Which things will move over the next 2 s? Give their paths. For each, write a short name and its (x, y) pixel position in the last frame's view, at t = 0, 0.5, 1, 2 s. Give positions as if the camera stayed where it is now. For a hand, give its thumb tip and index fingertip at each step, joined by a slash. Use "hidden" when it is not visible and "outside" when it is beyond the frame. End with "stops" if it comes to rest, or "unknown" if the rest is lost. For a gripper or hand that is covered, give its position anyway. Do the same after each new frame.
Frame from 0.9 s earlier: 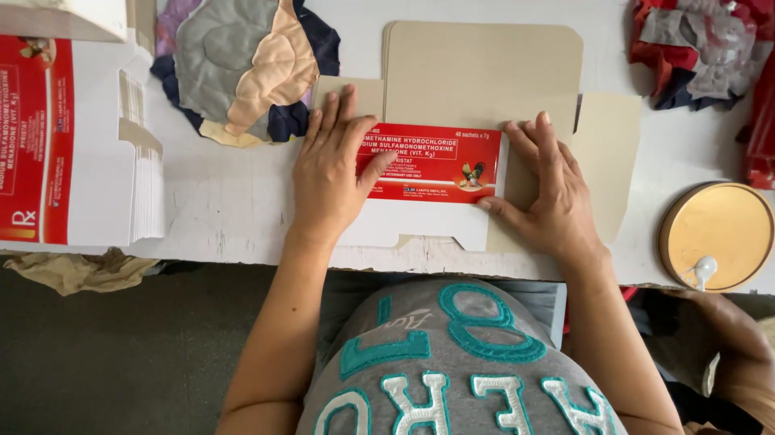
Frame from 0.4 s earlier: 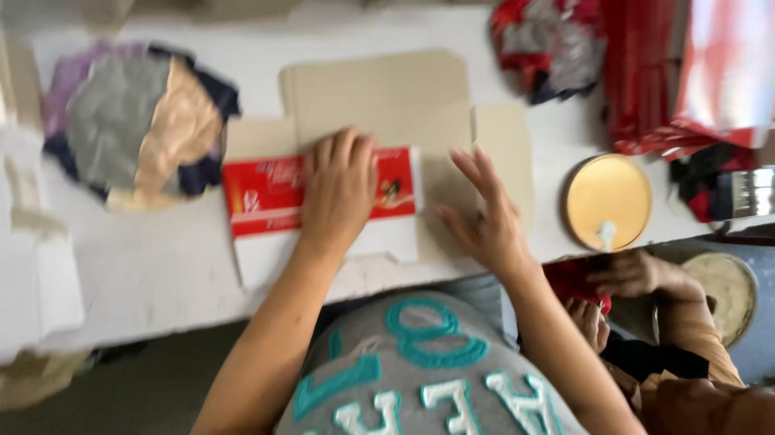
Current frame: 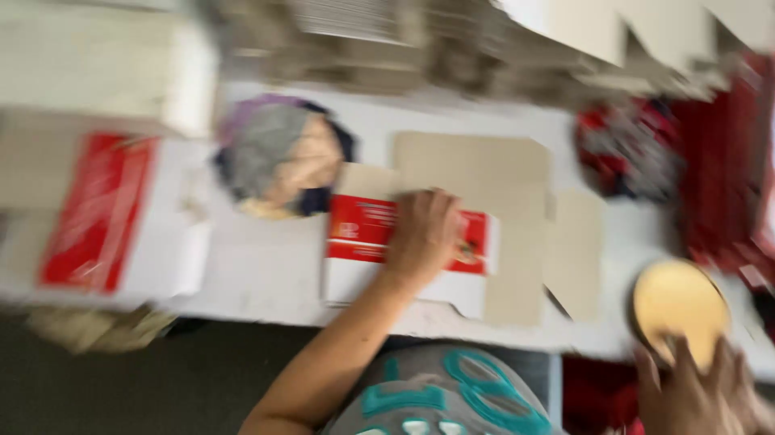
red and white printed cardboard carton: (460, 230) (484, 229) (472, 230) (476, 225)
left hand: (464, 223)/(460, 203) (490, 227)/(479, 203) (484, 229)/(475, 205) (483, 223)/(470, 204)
right hand: (647, 351)/(687, 341) (598, 304)/(617, 284) (517, 245)/(511, 225) (513, 287)/(498, 260)

